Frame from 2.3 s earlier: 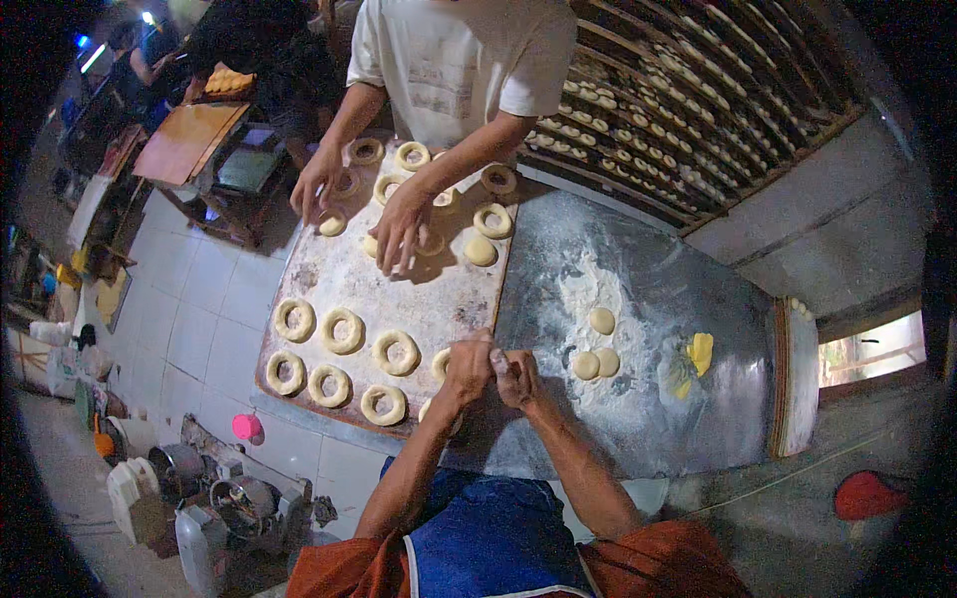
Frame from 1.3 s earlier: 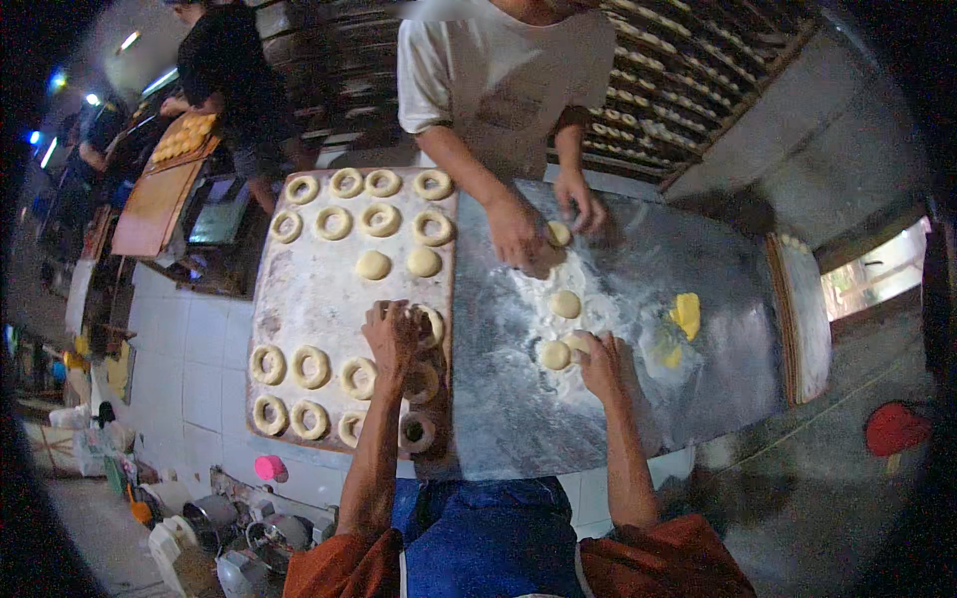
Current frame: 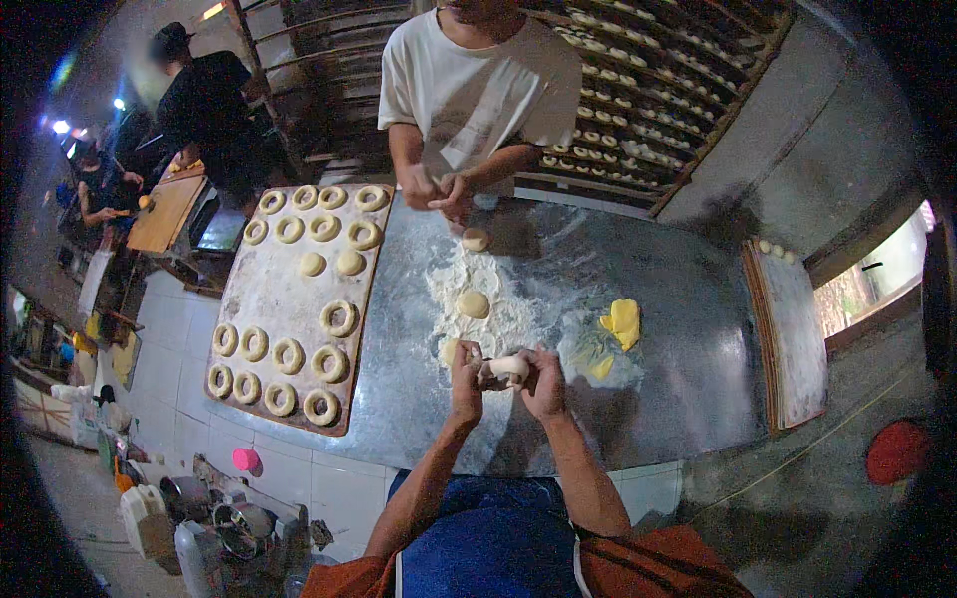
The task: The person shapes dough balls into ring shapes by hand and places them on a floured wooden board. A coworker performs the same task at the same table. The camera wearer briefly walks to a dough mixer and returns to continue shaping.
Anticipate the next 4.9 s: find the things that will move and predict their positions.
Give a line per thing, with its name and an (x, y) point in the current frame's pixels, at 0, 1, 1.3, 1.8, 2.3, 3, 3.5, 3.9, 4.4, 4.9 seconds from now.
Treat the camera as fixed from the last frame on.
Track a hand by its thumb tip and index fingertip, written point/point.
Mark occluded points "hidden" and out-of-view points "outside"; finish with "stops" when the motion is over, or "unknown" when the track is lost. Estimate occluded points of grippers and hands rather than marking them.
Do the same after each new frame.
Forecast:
small dough piece shaped into a ring: (508, 366) (379, 361) (308, 339) (306, 312) (299, 309) stops
small dough piece shaped into a ring: (473, 305) (473, 305) (473, 305) (473, 305) (472, 306) (505, 364) (492, 354) (440, 363) (402, 358) (328, 347)
left hand: (482, 366)/(477, 350) (360, 344)/(375, 359) (296, 319)/(307, 334) (299, 303)/(292, 296) (431, 336)/(428, 327) (493, 360)/(493, 343) (479, 355)/(474, 350) (427, 345)/(442, 351) (373, 342)/(384, 348) (322, 330)/(326, 340)
right hand: (531, 344)/(509, 359) (375, 356)/(394, 365) (306, 323)/(320, 330) (420, 314)/(432, 291) (483, 322)/(494, 313) (502, 380)/(508, 338) (493, 342)/(480, 352) (441, 351)/(442, 351) (394, 357)/(401, 355) (318, 327)/(338, 346)

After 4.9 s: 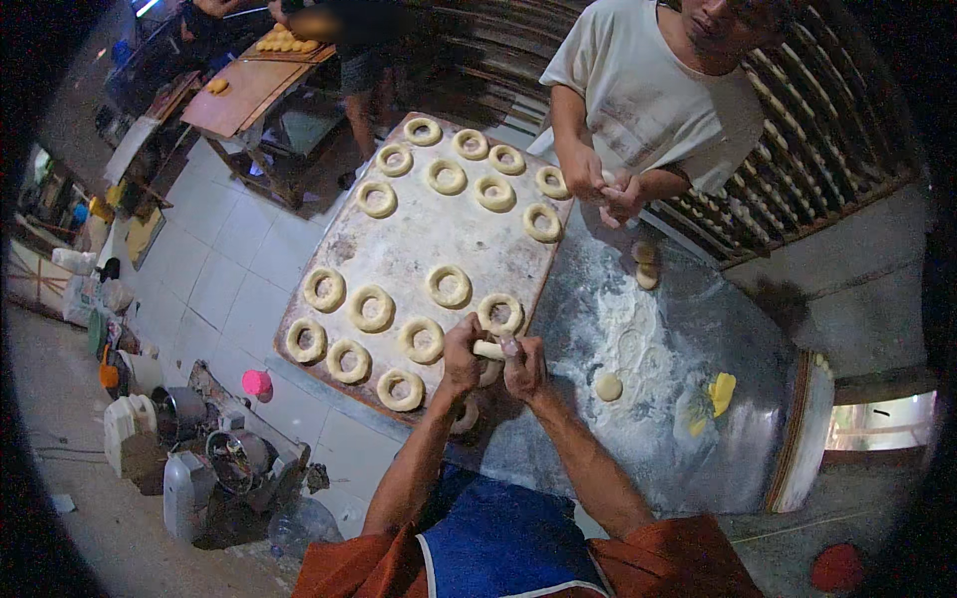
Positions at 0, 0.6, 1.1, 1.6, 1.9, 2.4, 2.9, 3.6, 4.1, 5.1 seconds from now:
small dough piece shaped into a ring: (489, 350) (393, 255) stops
small dough piece shaped into a ring: (607, 387) (607, 387) (606, 385) (617, 399) (630, 418) (629, 421) (578, 406) (468, 347) (347, 254) (348, 239)
left hand: (482, 326)/(480, 336) (370, 231)/(366, 243) (411, 251)/(398, 239) (611, 400)/(606, 397) (627, 414)/(624, 407) (622, 412)/(614, 405) (567, 384)/(567, 400) (443, 327)/(452, 337) (310, 236)/(326, 254) (619, 399)/(622, 371)
right hand: (501, 333)/(503, 353) (400, 265)/(419, 246) (609, 388)/(618, 371) (613, 409)/(621, 393) (629, 425)/(647, 395) (647, 400)/(624, 412) (586, 395)/(578, 407) (465, 347)/(469, 336) (347, 257)/(362, 255) (623, 402)/(585, 374)

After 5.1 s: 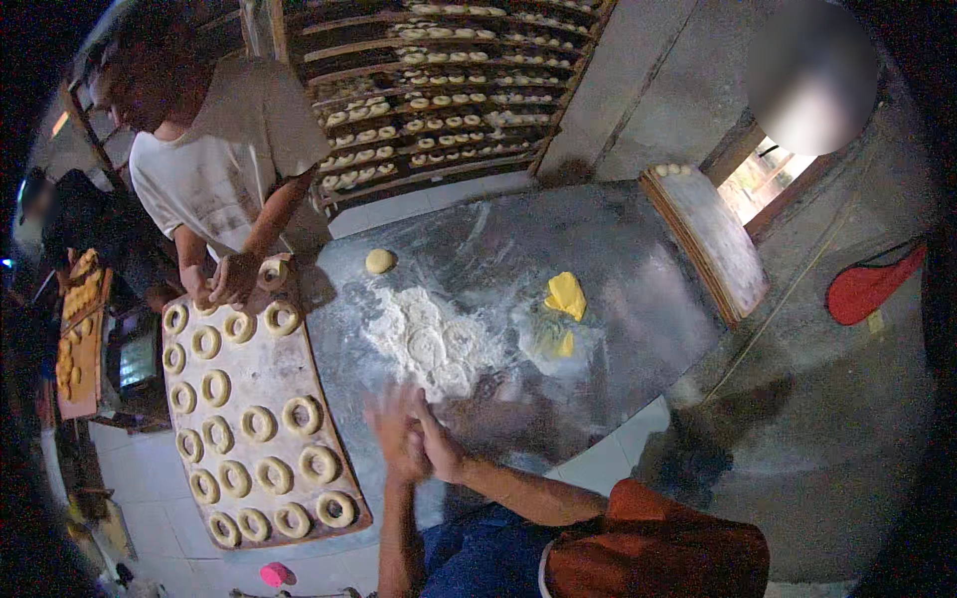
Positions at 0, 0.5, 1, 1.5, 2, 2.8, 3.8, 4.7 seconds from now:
left hand: (412, 420)/(405, 390) (340, 512)/(342, 451) outside outside outside (123, 551)/(127, 552) (129, 549)/(124, 551) (117, 542)/(117, 544)
right hand: (427, 415)/(396, 409) (387, 493)/(358, 474) outside/(267, 596) (154, 512)/(160, 512) (104, 509)/(107, 511) (116, 522)/(113, 515) (125, 533)/(124, 531) (132, 543)/(130, 538)

